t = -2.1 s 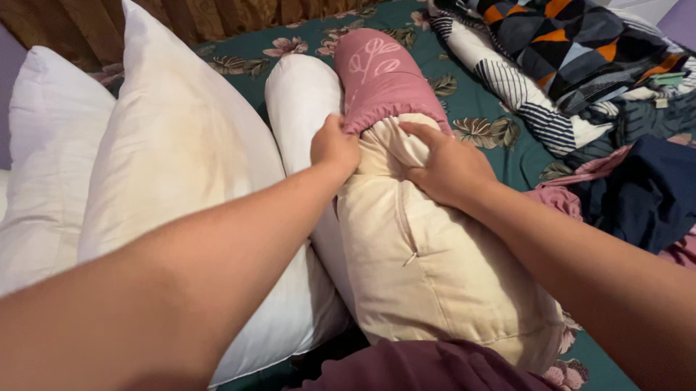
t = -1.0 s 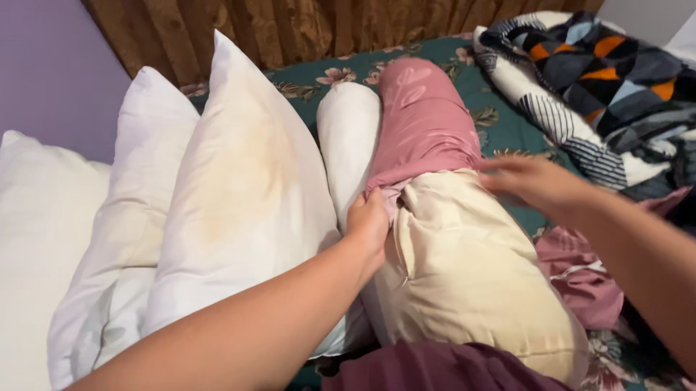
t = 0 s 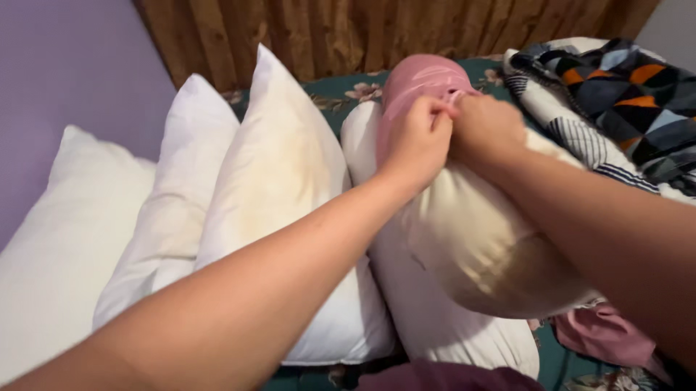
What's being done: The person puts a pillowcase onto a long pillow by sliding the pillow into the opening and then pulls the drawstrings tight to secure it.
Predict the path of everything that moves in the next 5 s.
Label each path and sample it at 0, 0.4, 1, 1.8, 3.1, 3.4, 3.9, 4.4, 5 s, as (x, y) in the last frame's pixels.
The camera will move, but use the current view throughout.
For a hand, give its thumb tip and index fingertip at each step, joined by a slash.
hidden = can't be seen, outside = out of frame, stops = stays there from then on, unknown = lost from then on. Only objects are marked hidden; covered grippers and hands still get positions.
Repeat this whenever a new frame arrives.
cream bolster pillow: (484, 223) (427, 263) (511, 210) (443, 254) (414, 184) (426, 166) (369, 124) (381, 98) (410, 68)
pink leaf-print bolster case: (422, 85) (432, 135) (434, 97) (373, 109) (343, 80) (345, 76) (352, 14) (341, 25) outside
left hand: (447, 118)/(441, 108) (391, 190)/(384, 183) (421, 161)/(410, 149) (369, 178)/(371, 172) (323, 100)/(315, 90) (340, 90)/(332, 78) (311, 35)/(309, 17) (347, 128)/(330, 41) (360, 66)/outside
right hand: (451, 132)/(462, 121) (442, 197)/(442, 200) (510, 142)/(545, 133) (415, 206)/(414, 180) (374, 121)/(380, 107) (503, 143)/(448, 157) (390, 111)/(392, 71) (400, 32)/(389, 48) (392, 177)/(391, 159)

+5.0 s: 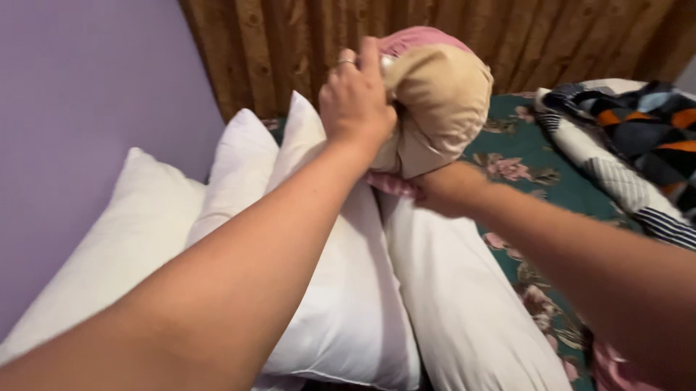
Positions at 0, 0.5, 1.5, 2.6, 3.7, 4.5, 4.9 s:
cream bolster pillow: (433, 106) (472, 145) (517, 241) hidden hidden hidden hidden
pink leaf-print bolster case: (419, 38) (407, 104) (425, 149) (445, 158) (458, 134) (456, 144) (452, 145)
left hand: (385, 104)/(374, 42) (411, 147)/(429, 96) (506, 215)/(527, 128) (551, 260)/(555, 245) (508, 199)/(498, 186) (564, 200)/(569, 198) (540, 200)/(548, 196)
right hand: (414, 208)/(412, 190) (521, 201)/(522, 191) (522, 182)/(525, 166) (605, 259)/(638, 294) outside outside (620, 197)/(609, 200)

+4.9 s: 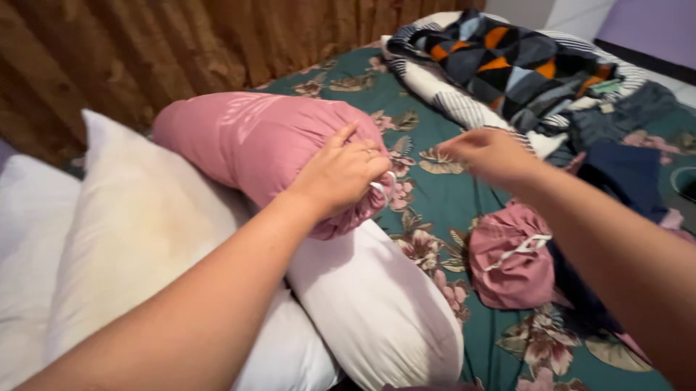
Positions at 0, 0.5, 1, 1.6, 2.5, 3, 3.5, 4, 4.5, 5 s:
pink leaf-print bolster case: (272, 147) (256, 148) (257, 148) (242, 150) stops
left hand: (375, 176)/(382, 170) (350, 153)/(368, 150) (313, 122)/(315, 138) (312, 130)/(326, 140) (350, 185)/(350, 161) (349, 184)/(351, 181) (344, 166)/(354, 179) (336, 155)/(346, 174) (328, 147)/(337, 162) (331, 152)/(341, 165)
right hand: (443, 149)/(439, 151) (474, 138)/(477, 143) (420, 214)/(420, 213) (351, 226)/(336, 198) (366, 182)/(350, 177) (335, 191)/(323, 184) (336, 177)/(343, 170) (348, 167)/(347, 168) (357, 164)/(352, 169) (340, 172)/(344, 180)

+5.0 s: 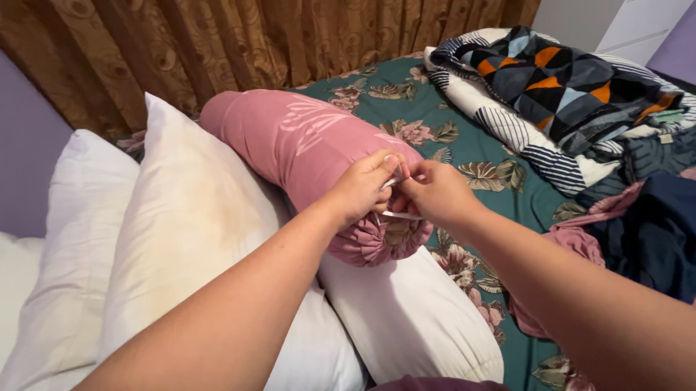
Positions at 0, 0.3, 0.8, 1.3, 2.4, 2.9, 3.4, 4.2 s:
left hand: (393, 157)/(402, 172) (392, 160)/(396, 180) (395, 176)/(396, 196) (374, 160)/(375, 181) (419, 135)/(431, 150) (439, 201)/(440, 201) (427, 177)/(430, 190) (414, 168)/(416, 178)
right hand: (400, 178)/(402, 187) (402, 183)/(401, 190) (418, 185)/(405, 196) (446, 208)/(448, 209) (421, 194)/(425, 193) (463, 170)/(462, 160) (430, 186)/(423, 182) (443, 177)/(435, 174)

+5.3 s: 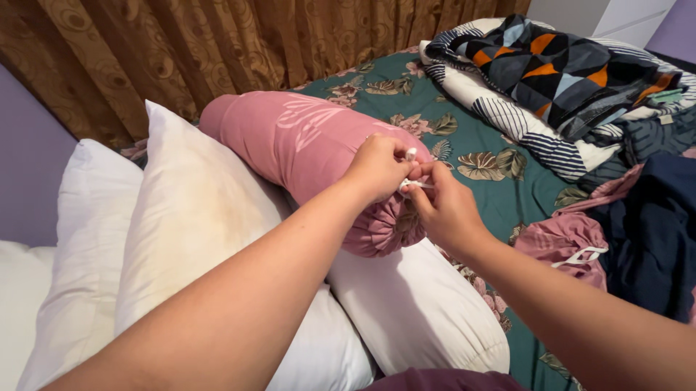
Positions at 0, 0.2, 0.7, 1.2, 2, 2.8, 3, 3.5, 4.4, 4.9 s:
pink leaf-print bolster case: (310, 146) (309, 146) (311, 145) (306, 145) (312, 147) (319, 147) (318, 147) (319, 147) (340, 158) (327, 184)
left hand: (414, 162)/(413, 163) (418, 167)/(417, 153) (411, 199)/(430, 178) (406, 160)/(398, 161) (410, 205)/(408, 184) (407, 205)/(405, 197) (405, 207)/(405, 201) (404, 217)/(402, 202) (339, 172)/(338, 163) (264, 241)/(267, 228)
right hand: (412, 187)/(415, 177) (413, 187)/(425, 175) (415, 192)/(430, 182) (403, 197)/(417, 183) (414, 197)/(411, 209) (421, 195)/(431, 203) (423, 196)/(439, 204) (433, 205)/(436, 213) (436, 162)/(463, 157) (351, 216)/(379, 204)

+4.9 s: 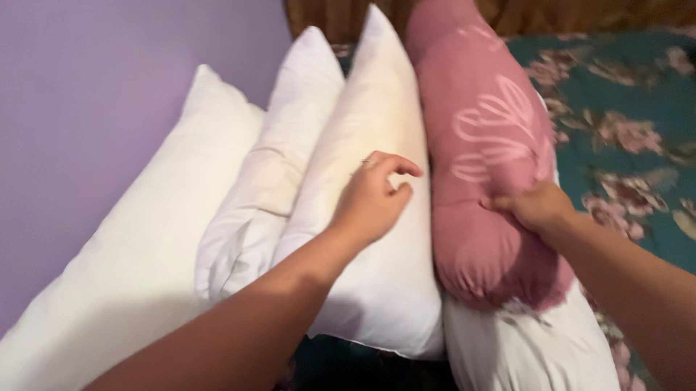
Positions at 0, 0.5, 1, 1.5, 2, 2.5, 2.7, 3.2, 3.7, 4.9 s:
pink leaf-print bolster case: (484, 157) (536, 147) outside outside stops
white bolster pillow: (522, 342) (522, 342) (522, 342) (522, 342) (535, 200) outside outside outside outside outside
left hand: (404, 185)/(411, 174) (421, 142)/(423, 175) outside/(622, 60) (464, 175)/(450, 179) (498, 232)/(475, 197) (644, 249)/(672, 240) (637, 222)/(641, 205) (606, 244)/(616, 228) (577, 266)/(583, 254) (576, 276)/(575, 266)
right hand: (485, 200)/(520, 202) (557, 148)/(581, 118) outside (556, 237)/(582, 217) (537, 263)/(538, 252) outside outside outside outside outside

